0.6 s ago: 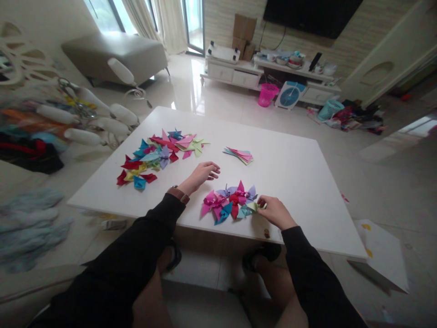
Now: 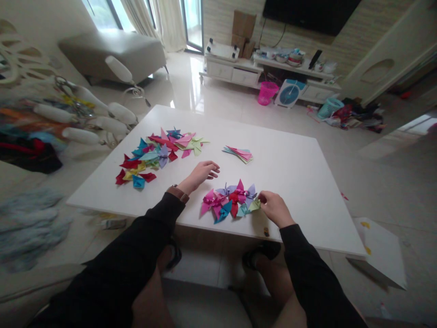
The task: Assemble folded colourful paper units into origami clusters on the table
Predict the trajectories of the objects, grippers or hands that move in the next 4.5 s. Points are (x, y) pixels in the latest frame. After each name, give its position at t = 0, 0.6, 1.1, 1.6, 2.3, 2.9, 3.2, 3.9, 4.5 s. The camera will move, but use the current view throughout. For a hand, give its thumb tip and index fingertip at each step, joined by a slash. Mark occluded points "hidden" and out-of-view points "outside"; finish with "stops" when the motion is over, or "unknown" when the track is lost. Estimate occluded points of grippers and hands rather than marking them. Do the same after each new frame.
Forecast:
lavender origami flower: (163, 156) (163, 156) (163, 156) (182, 164) (225, 183) (232, 176) (228, 175) (232, 176) (231, 178)
left hand: (217, 169)/(218, 170) (210, 167)/(212, 167) (179, 163)/(176, 160) unknown
right hand: (264, 203)/(259, 202) (260, 197)/(260, 199) (257, 196)/(258, 199) (258, 195)/(258, 198) (232, 182)/(232, 184) (237, 176)/(240, 179) (239, 174)/(240, 176) (243, 175)/(245, 179) (240, 179)/(243, 180)

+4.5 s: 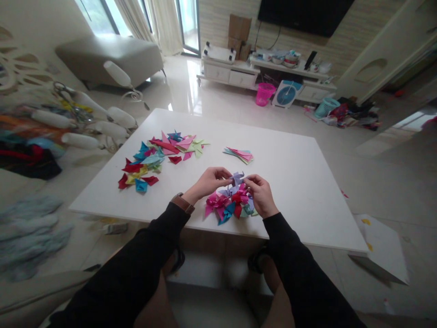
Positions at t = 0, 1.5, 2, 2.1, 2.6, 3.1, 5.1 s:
lavender origami flower: (237, 179) (240, 179) (260, 187) (259, 194) (259, 214) (255, 214) (256, 219)
left hand: (235, 182)/(232, 179) (236, 181)/(234, 182) (231, 179)/(232, 177) (231, 179)/(232, 177) (230, 179)/(232, 178) (230, 179)/(231, 177) (162, 173)/(158, 164)
right hand: (243, 179)/(246, 181) (242, 181)/(245, 183) (263, 188)/(263, 190) (265, 197)/(264, 199) (263, 213)/(260, 214) (260, 213)/(256, 211) (240, 195)/(238, 197)

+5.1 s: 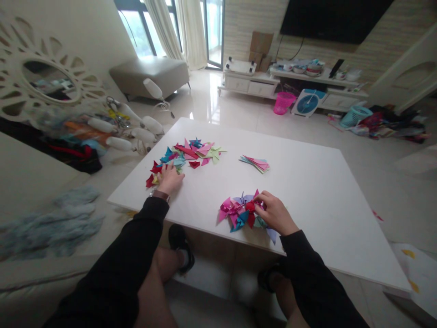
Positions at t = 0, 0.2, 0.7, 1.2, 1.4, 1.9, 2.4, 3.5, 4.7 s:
mint origami flower: (178, 162) (179, 162) (216, 158) (253, 180) (258, 183) (266, 182) (267, 188) (261, 189) (260, 188)
left hand: (183, 176)/(180, 167) (183, 174)/(180, 166) (212, 175)/(217, 161) (240, 193)/(259, 185) (243, 189)/(255, 187) (259, 187)/(262, 185) (258, 190)/(259, 189) (254, 192)/(256, 193) (253, 189)/(254, 188)
right hand: (255, 204)/(253, 206) (255, 204)/(252, 206) (251, 198)/(248, 197) (252, 187)/(258, 179) (255, 189)/(260, 183) (265, 187)/(268, 183) (272, 191)/(273, 180) (262, 191)/(263, 193) (262, 192)/(264, 192)

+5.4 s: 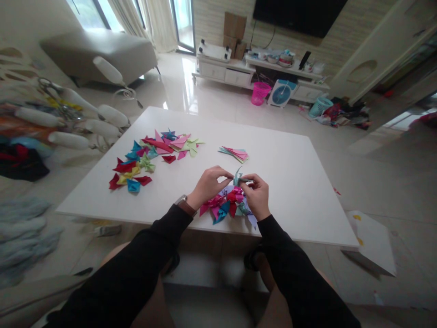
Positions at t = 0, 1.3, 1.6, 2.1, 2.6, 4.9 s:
mint origami flower: (238, 178) (237, 176) (241, 176) (258, 185) (255, 191) (255, 191)
small light green folded paper unit: (147, 164) (147, 164) (147, 164) (147, 164) (147, 164) (191, 164)
left hand: (231, 180)/(235, 179) (230, 177)/(233, 178) (231, 176)/(235, 172) (219, 176)/(226, 167) (216, 175)/(223, 168) (200, 177)/(196, 177)
right hand: (241, 183)/(240, 181) (250, 182)/(248, 176) (248, 177)/(249, 180) (262, 185)/(262, 186) (257, 185)/(259, 183) (240, 184)/(238, 177)

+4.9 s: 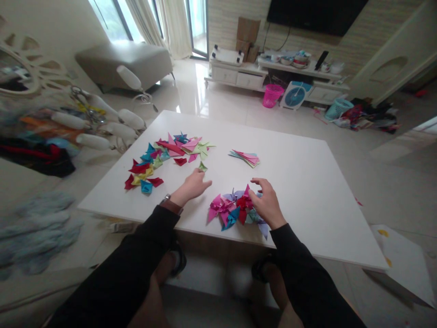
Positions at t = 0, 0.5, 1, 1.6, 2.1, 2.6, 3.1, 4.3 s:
small light green folded paper unit: (202, 168) (241, 182) (251, 176) (313, 210) (311, 215) stops
red folded paper unit: (156, 181) (156, 181) (156, 181) (156, 181) (156, 181) (154, 180) (152, 179) (245, 191)
left hand: (210, 181)/(207, 180) (235, 203)/(239, 201) (223, 180)/(231, 179) (222, 181)/(227, 180) (214, 183)/(219, 181) (178, 183)/(170, 179) (176, 184)/(167, 182) (241, 190)/(245, 179)
right hand: (251, 190)/(250, 183) (248, 184)/(246, 174) (258, 179)/(258, 179) (315, 214)/(320, 215) (304, 202)/(310, 200) (260, 186)/(260, 187) (258, 185)/(258, 186) (250, 187)/(251, 186)

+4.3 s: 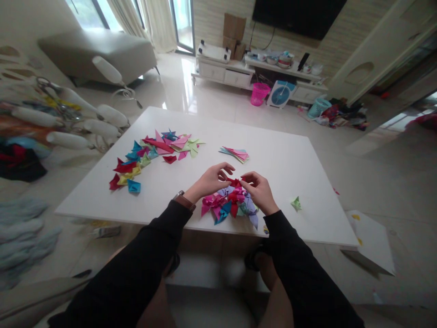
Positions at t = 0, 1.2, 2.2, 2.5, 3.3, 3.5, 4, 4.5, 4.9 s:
red folded paper unit: (235, 183) (235, 172) (236, 170) (236, 171) (236, 171) (234, 172) (232, 176) (231, 172) (259, 168)
left hand: (231, 184)/(234, 173) (235, 177)/(232, 172) (234, 174)/(232, 174) (234, 175)/(232, 174) (233, 176)/(232, 175) (232, 176)/(232, 175) (231, 171)/(229, 170) (228, 168)/(227, 168) (220, 166)/(220, 165)
right hand: (239, 181)/(240, 179) (237, 175)/(240, 173) (238, 176)/(238, 174) (238, 177)/(237, 176) (240, 174)/(243, 167) (240, 175)/(243, 165) (238, 177)/(238, 173) (239, 177)/(237, 176) (266, 174)/(266, 174)

